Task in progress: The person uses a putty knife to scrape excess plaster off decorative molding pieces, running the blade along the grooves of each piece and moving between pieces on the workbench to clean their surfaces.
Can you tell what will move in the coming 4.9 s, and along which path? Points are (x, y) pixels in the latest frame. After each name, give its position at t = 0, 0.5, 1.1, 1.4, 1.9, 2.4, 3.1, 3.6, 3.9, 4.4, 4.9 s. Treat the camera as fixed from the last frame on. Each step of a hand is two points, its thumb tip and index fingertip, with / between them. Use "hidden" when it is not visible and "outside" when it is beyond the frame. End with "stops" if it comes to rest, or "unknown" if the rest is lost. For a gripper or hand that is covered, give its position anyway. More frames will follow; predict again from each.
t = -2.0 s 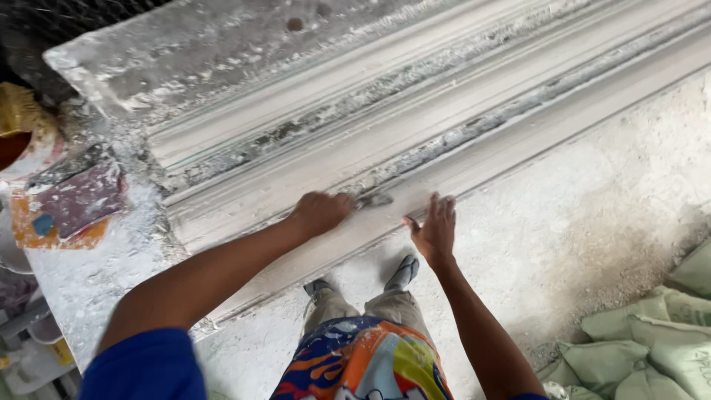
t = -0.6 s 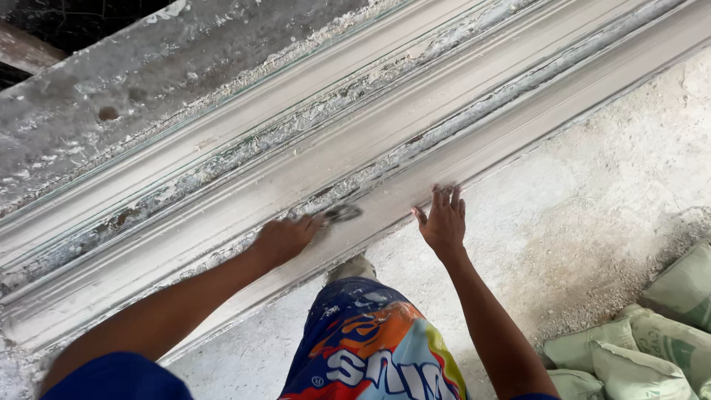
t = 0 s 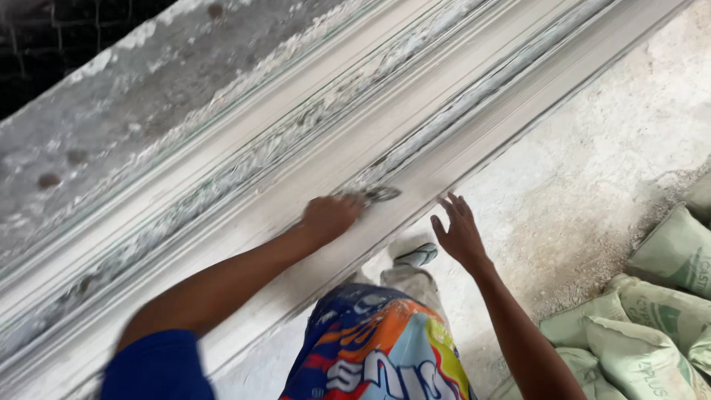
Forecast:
small metal putty knife: (375, 194) (536, 69) outside outside outside outside (659, 7) outside (655, 9) outside outside
left hand: (353, 215)/(358, 201) (521, 73)/(519, 72) outside outside outside outside (658, 31)/(653, 26) (680, 8)/(676, 2) (656, 31)/(650, 26) outside outside
right hand: (433, 221)/(438, 200) (517, 174)/(521, 158) (616, 78)/(616, 63) (698, 56)/(697, 47) outside outside outside outside outside outside outside

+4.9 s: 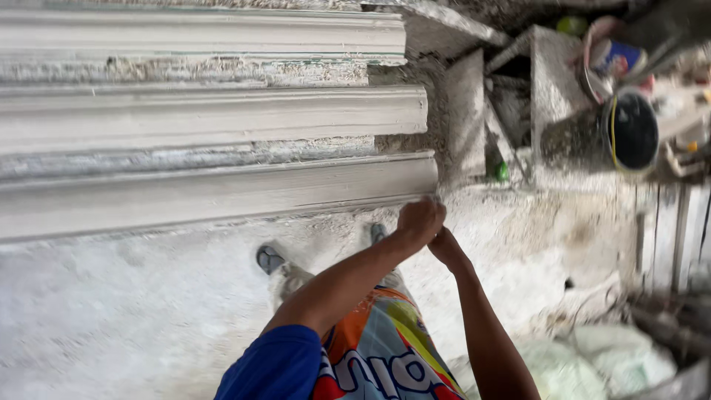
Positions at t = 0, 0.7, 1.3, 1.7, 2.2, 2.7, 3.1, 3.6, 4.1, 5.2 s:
small metal putty knife: (433, 200) (305, 214) (270, 198) (229, 204) (205, 209) (181, 207) (186, 207) (149, 218) (68, 227) (13, 215)
left hand: (434, 219)/(430, 214) (324, 216)/(294, 218) (303, 194)/(272, 208) (258, 195)/(224, 209) (234, 207)/(207, 219) (222, 205)/(196, 217) (225, 195)/(215, 213) (177, 216)/(141, 232) (114, 225)/(90, 236) (58, 210)/(38, 228)
right hand: (420, 229)/(419, 225) (354, 178)/(341, 166) (346, 193)/(326, 177) (350, 191)/(330, 174) (260, 195)/(246, 181) (258, 194)/(226, 190) (215, 192)/(199, 183) (187, 207)/(163, 195) (199, 199)/(175, 195) outside/(28, 211)

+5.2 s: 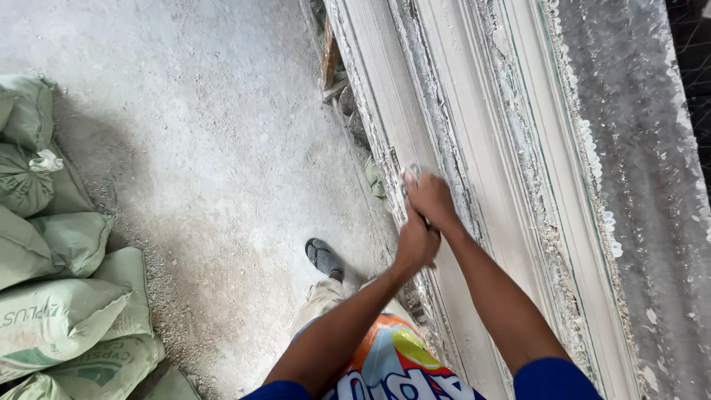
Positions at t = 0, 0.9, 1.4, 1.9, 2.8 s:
small metal putty knife: (414, 180) (371, 48) (381, 80) (372, 54) outside
left hand: (434, 223)/(404, 195) (387, 83)/(364, 67) (400, 118)/(367, 97) (389, 91)/(360, 65) outside
right hand: (406, 173)/(413, 180) (361, 36)/(375, 58) (373, 79)/(389, 102) (361, 41)/(375, 67) outside

